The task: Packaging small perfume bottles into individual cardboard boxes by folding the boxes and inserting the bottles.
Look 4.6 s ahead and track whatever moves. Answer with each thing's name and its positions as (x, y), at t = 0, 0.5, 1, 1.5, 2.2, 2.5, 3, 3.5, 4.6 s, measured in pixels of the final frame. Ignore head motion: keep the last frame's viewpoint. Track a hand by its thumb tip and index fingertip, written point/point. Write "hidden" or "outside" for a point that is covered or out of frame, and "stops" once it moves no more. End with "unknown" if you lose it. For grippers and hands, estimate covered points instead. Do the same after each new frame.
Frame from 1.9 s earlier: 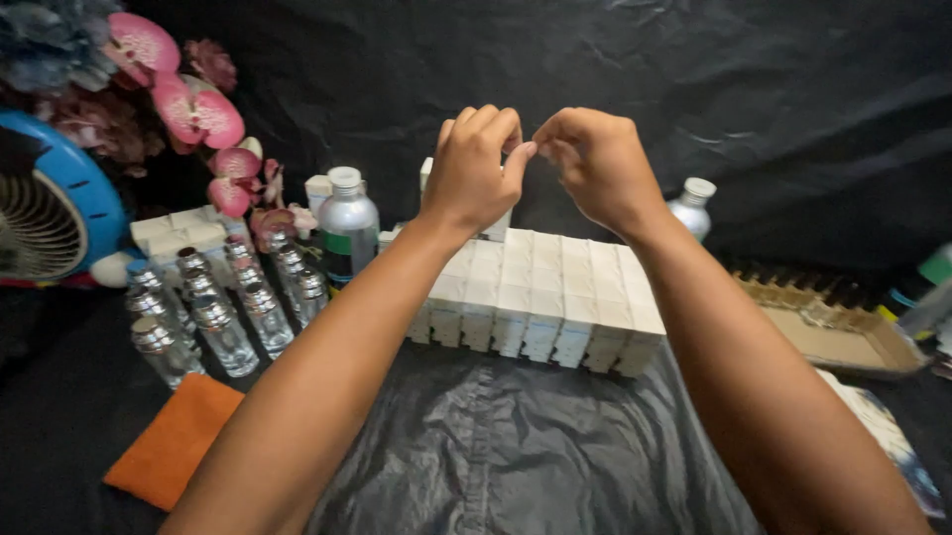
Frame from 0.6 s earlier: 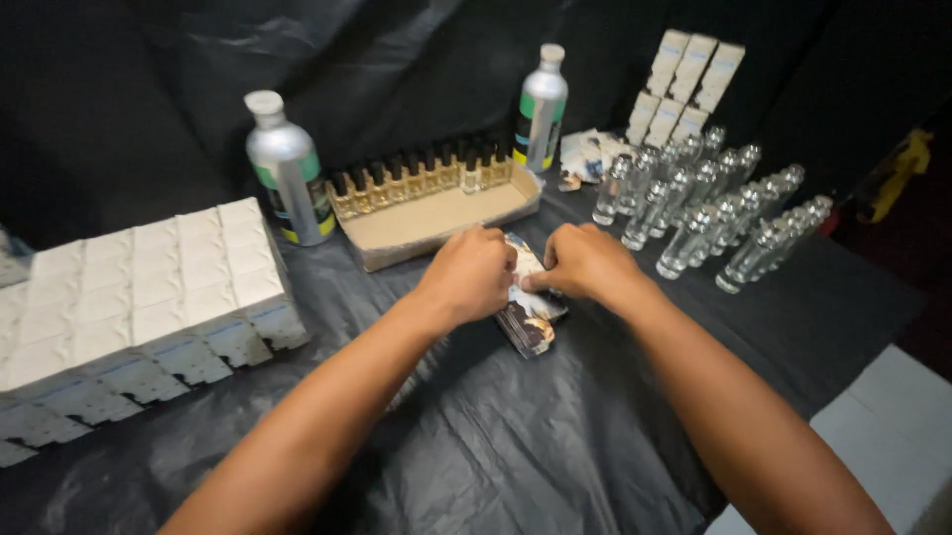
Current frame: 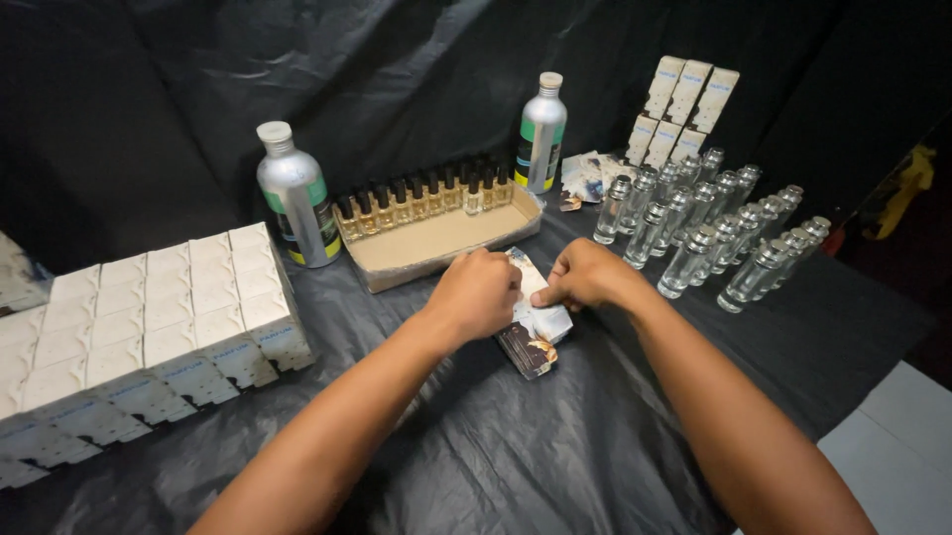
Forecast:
printed cardboard perfume box: (535, 300) (545, 272) (421, 207) (229, 259) (94, 328) (74, 338) (89, 337) (115, 345) (80, 344)
left hand: (515, 295)/(510, 296) (530, 260)/(512, 255) (462, 174)/(416, 180) (292, 262)/(286, 212) (162, 283)/(152, 266) (129, 288)/(124, 272) (139, 288)/(136, 267) (164, 295)/(162, 277) (116, 295)/(114, 267)
right hand: (537, 306)/(552, 297) (556, 267)/(565, 264) (431, 245)/(423, 154) (291, 289)/(257, 204) (160, 279)/(191, 267) (196, 349)/(205, 332) (187, 277)/(201, 269) (196, 266)/(209, 263) (193, 345)/(212, 332)

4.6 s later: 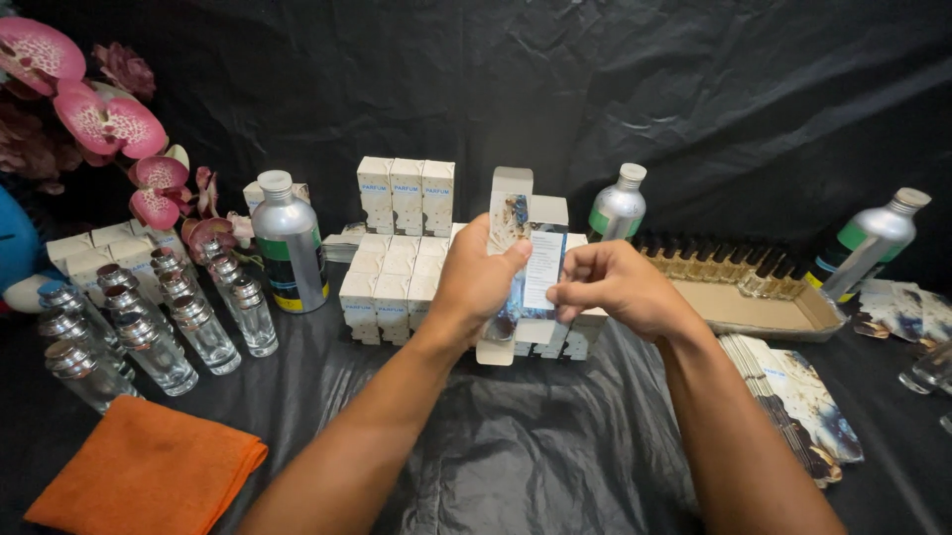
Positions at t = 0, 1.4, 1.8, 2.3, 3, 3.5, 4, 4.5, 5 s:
printed cardboard perfume box: (524, 267) (543, 312) (544, 281) (521, 257) (525, 258) (537, 279) (527, 264) (525, 264) (534, 269)
left hand: (536, 245)/(528, 226) (548, 308)/(551, 286) (553, 263)/(546, 264) (525, 225)/(524, 236) (533, 233)/(528, 244) (545, 247)/(540, 259) (528, 233)/(523, 250) (531, 233)/(526, 250) (539, 239)/(537, 249)
right hand: (545, 297)/(557, 294) (558, 278)/(565, 233) (567, 244)/(580, 246) (537, 301)/(542, 301) (546, 274)/(549, 276) (565, 246)/(566, 249) (544, 298)/(550, 301) (546, 280)/(547, 278) (553, 271)/(550, 265)

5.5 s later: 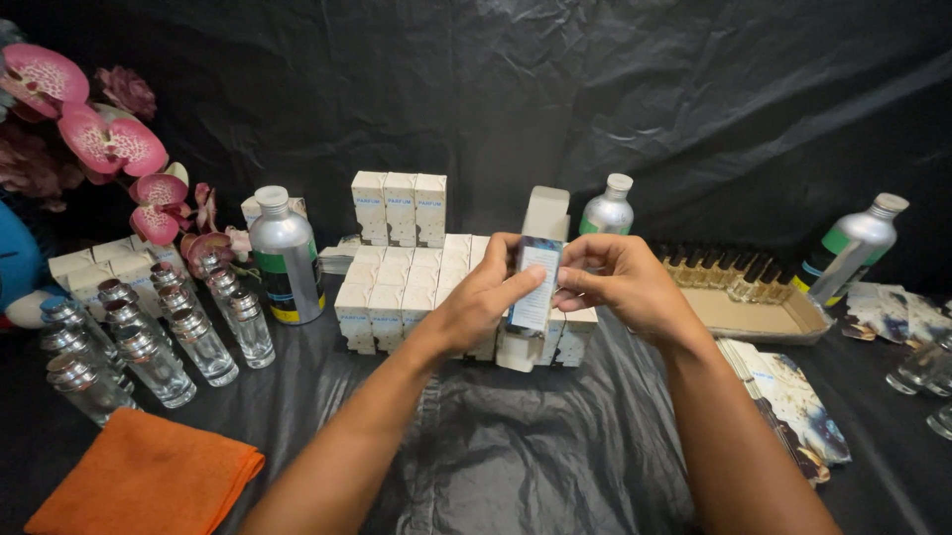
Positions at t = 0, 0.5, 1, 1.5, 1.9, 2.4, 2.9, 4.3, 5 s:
printed cardboard perfume box: (533, 285) (546, 310) (558, 327) stops
left hand: (542, 273)/(534, 257) (556, 311)/(556, 271) (564, 332)/(561, 291) (566, 343)/(561, 290) (565, 340)/(559, 287) (564, 340)/(560, 286) (566, 342)/(562, 288) (562, 340)/(560, 288) (558, 339)/(555, 286)
right hand: (551, 277)/(550, 270) (589, 215)/(578, 236) (565, 251)/(566, 245) (569, 254)/(571, 251) (573, 258)/(566, 249) (572, 261)/(567, 250) (565, 256)/(569, 251) (581, 260)/(571, 250) (578, 265)/(568, 251)

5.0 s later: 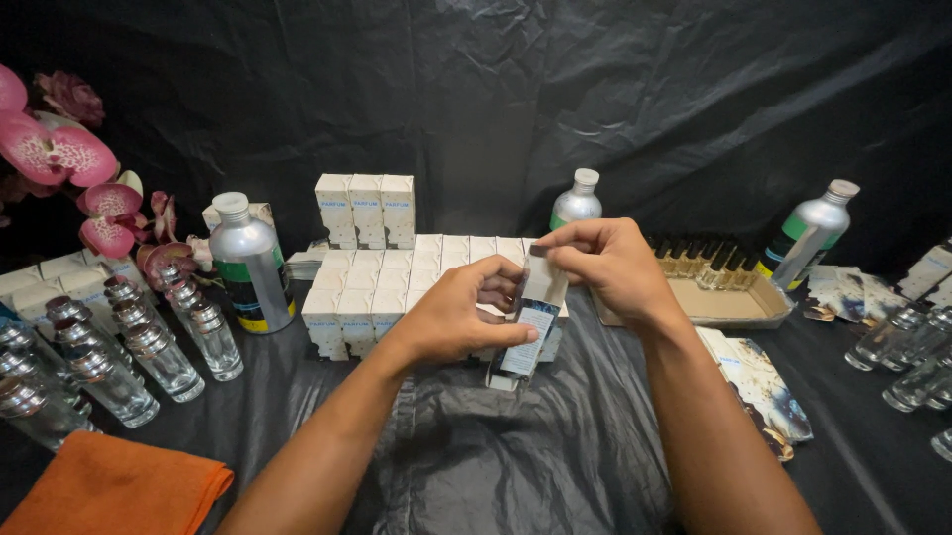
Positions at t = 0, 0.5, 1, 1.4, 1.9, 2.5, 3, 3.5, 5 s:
printed cardboard perfume box: (528, 327) (528, 327) (526, 324) (526, 320) (524, 313) (524, 318) (522, 315) (522, 316) (677, 341)
small glass perfume bottle with black cap: (710, 273) (710, 273) (710, 273) (710, 273) (710, 273) (710, 273) (710, 273) (710, 273) (734, 276)
left hand: (530, 335)/(526, 283) (532, 335)/(530, 282) (528, 331)/(524, 276) (528, 334)/(516, 258) (528, 325)/(513, 248) (533, 324)/(531, 276) (525, 317)/(503, 254) (531, 313)/(522, 266) (681, 360)/(671, 328)
right hand: (548, 261)/(538, 247) (549, 257)/(537, 248) (544, 251)/(543, 228) (559, 226)/(561, 218) (541, 259)/(538, 235) (551, 234)/(542, 237) (537, 266)/(537, 261) (530, 276)/(532, 271) (736, 265)/(729, 252)

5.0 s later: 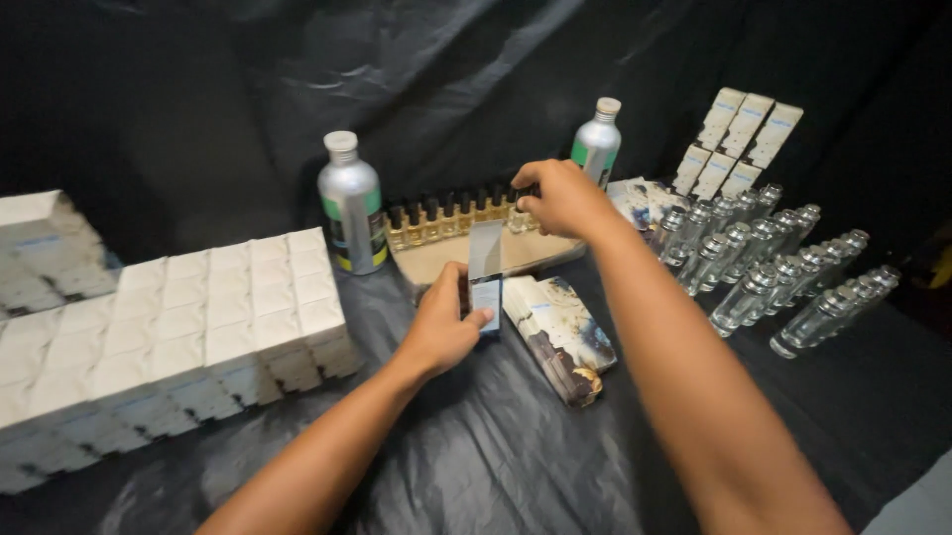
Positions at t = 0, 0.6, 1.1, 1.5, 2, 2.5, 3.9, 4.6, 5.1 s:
printed cardboard perfume box: (485, 294) (491, 294) (438, 326) (317, 381) (258, 419) (223, 442) (244, 434) (239, 442) (242, 442)
small glass perfume bottle with black cap: (519, 214) (522, 216) (437, 128) (237, 350) hidden hidden hidden hidden hidden
left hand: (492, 313)/(477, 282) (501, 314)/(484, 283) (448, 351)/(427, 309) (330, 404)/(303, 359) (268, 432)/(240, 372) (247, 450)/(186, 382) (251, 462)/(247, 396) (249, 463)/(242, 397) (243, 466)/(237, 399)
right hand: (523, 201)/(516, 188) (528, 205)/(520, 200) (462, 98)/(453, 80) (275, 306)/(252, 290) (229, 405)/(233, 393) (218, 346)/(199, 346) (240, 344)/(233, 340) (211, 350)/(209, 349) (237, 344)/(223, 346)

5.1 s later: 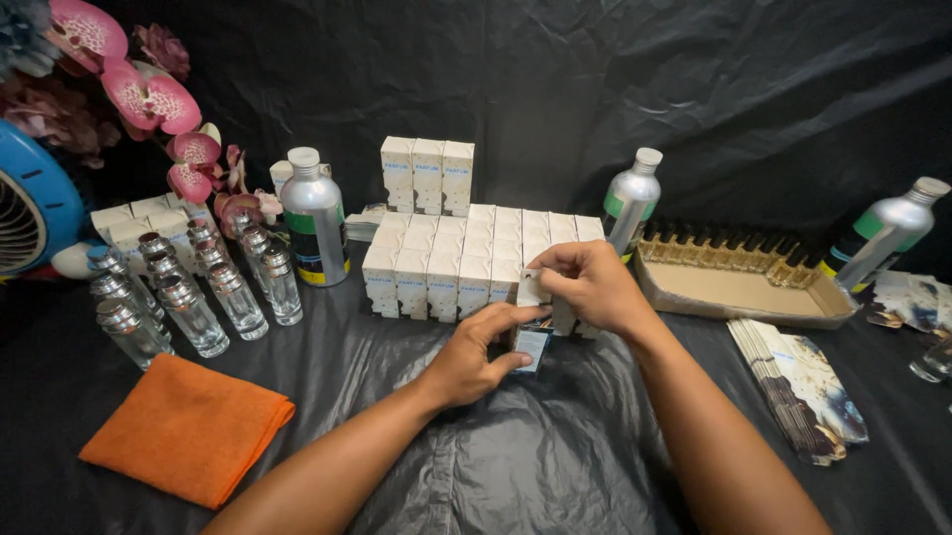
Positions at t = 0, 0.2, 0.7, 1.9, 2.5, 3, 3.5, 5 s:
left hand: (533, 356)/(547, 309) (534, 357)/(546, 310) (532, 356)/(546, 310) (532, 358)/(546, 310) (531, 356)/(545, 310) (532, 355)/(547, 308) (531, 356)/(547, 308) (536, 365)/(519, 315)
right hand: (544, 276)/(532, 273) (539, 277)/(531, 272) (531, 272)/(527, 274) (537, 274)/(530, 273) (541, 276)/(531, 271) (541, 278)/(532, 272) (545, 290)/(535, 266) (553, 359)/(538, 312)

